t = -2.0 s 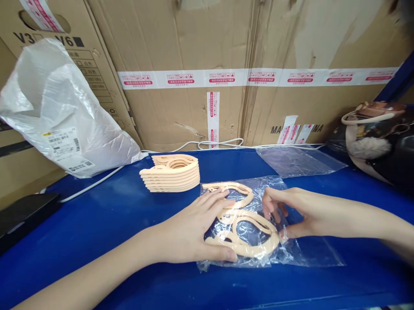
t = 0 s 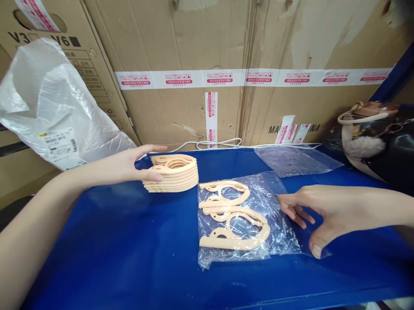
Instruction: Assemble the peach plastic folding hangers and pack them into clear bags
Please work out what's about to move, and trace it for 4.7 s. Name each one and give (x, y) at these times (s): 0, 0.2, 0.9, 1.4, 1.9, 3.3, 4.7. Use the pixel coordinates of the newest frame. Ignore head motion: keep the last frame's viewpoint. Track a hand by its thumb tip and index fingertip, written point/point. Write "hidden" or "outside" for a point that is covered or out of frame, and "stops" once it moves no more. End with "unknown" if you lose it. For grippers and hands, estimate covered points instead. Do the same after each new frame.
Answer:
peach folding hanger: (172, 162) (172, 163) (179, 144) (197, 156) (204, 163) (245, 225) (240, 210)
left hand: (170, 166)/(167, 148) (171, 170)/(170, 153) (175, 164)/(172, 129) (185, 180)/(186, 133) (197, 190)/(195, 142) (251, 264)/(238, 200) (247, 213)/(250, 210)
right hand: (315, 256)/(300, 225) (311, 257)/(298, 224) (281, 228)/(263, 225) (267, 236)/(246, 213) (265, 229)/(247, 212) (256, 219)/(232, 206) (245, 234)/(238, 185)

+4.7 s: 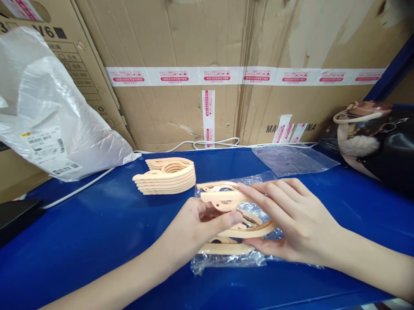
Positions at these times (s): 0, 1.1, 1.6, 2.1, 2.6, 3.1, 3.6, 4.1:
peach folding hanger: (241, 214) (315, 196) (281, 204) (251, 204) (234, 203) (226, 203) stops
left hand: (248, 217)/(251, 213) (223, 236)/(216, 184) (224, 236)/(219, 186) (226, 224)/(221, 185) (226, 224)/(223, 188) (226, 225)/(225, 188) (228, 228)/(230, 194) (228, 228)/(229, 195)
right hand: (246, 239)/(238, 187) (323, 209)/(292, 178) (289, 223)/(265, 188) (273, 222)/(253, 191) (262, 214)/(248, 194) (251, 215)/(250, 200) (261, 184)/(263, 184) (263, 191)/(269, 180)

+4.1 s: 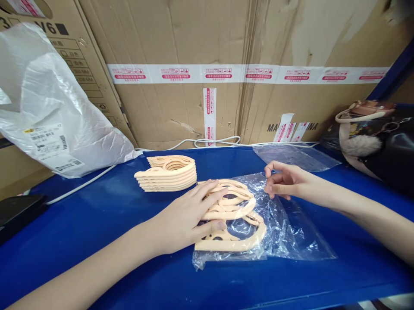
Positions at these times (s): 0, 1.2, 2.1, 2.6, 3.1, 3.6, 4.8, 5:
clear plastic bag: (260, 220) (259, 217) (262, 223) (262, 223) (260, 217) (268, 232) stops
peach folding hanger: (234, 232) (243, 231) (245, 234) (246, 244) stops
peach folding hanger: (226, 201) (226, 197) (229, 199) (231, 193) (229, 192) (234, 204) (229, 202) (228, 202)
left hand: (228, 225)/(230, 193) (240, 245)/(255, 231) (241, 251)/(254, 243) (222, 216)/(235, 209) (196, 205)/(197, 201) (199, 202)/(203, 202) (189, 196)/(204, 192) (190, 195)/(206, 189)
right hand: (263, 188)/(270, 178) (252, 214)/(241, 170) (257, 209)/(243, 189) (261, 201)/(246, 184) (254, 199)/(243, 178) (259, 211)/(242, 177) (251, 208)/(239, 180) (251, 207)/(239, 180)

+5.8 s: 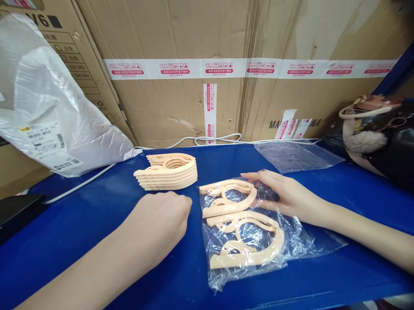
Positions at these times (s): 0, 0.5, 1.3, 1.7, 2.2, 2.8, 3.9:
clear plastic bag: (265, 227) (262, 215) (263, 215) (262, 213) stops
peach folding hanger: (247, 241) (247, 241) (247, 241) (239, 224) (236, 221) stops
peach folding hanger: (229, 198) (229, 189) (229, 189) (228, 186) stops
left hand: (182, 207)/(180, 223) (203, 205)/(194, 223) (202, 219)/(188, 238) (213, 244)/(195, 249) (211, 246)/(193, 251) (210, 240)/(194, 260) (172, 166)/(169, 139)
right hand: (253, 205)/(241, 178) (252, 198)/(242, 172) (272, 218)/(250, 165) (272, 224)/(249, 166) (270, 221)/(248, 166) (270, 223)/(248, 167) (279, 171)/(270, 145)

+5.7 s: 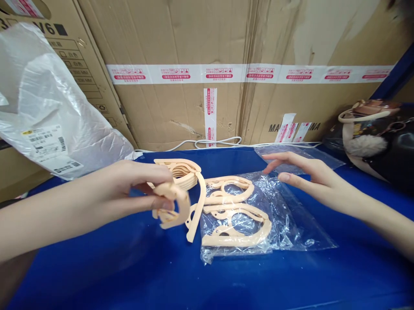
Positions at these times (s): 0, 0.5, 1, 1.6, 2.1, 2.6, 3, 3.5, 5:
peach folding hanger: (172, 205) (220, 245) (226, 226) (229, 207) (236, 191) (235, 195) (244, 208) (315, 164) (258, 223)
left hand: (179, 196)/(168, 204) (238, 199)/(234, 217) (232, 204)/(224, 186) (229, 201)/(225, 189) (224, 214)/(222, 166) (219, 213)/(221, 168) (230, 227)/(231, 172) (227, 261)/(232, 188) (198, 231)/(222, 201)
right hand: (277, 176)/(262, 161) (257, 255)/(240, 233) (251, 230)/(237, 218) (257, 211)/(248, 200) (259, 200)/(259, 190) (260, 204)/(260, 196) (259, 227)/(247, 188) (312, 179)/(308, 142) (290, 225)/(266, 188)

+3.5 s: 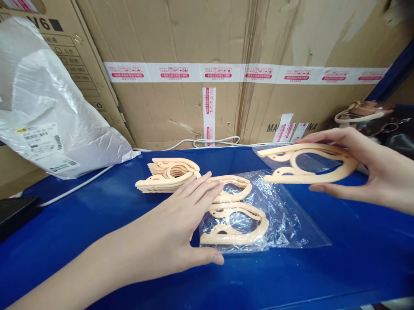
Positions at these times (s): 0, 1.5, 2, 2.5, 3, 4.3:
peach folding hanger: (310, 164) (255, 221) (240, 222) stops
peach folding hanger: (182, 168) (182, 168) (182, 168) (182, 168) (185, 183) (207, 165)
left hand: (224, 258)/(230, 187) (196, 229)/(220, 200) (196, 233)/(222, 203) (196, 235)/(223, 200) (196, 204)/(190, 180) (201, 176)/(200, 185)
right hand: (307, 178)/(304, 143) (286, 223)/(263, 187) (267, 234)/(248, 190) (264, 231)/(243, 197) (252, 168)/(244, 151) (228, 166)/(226, 162)

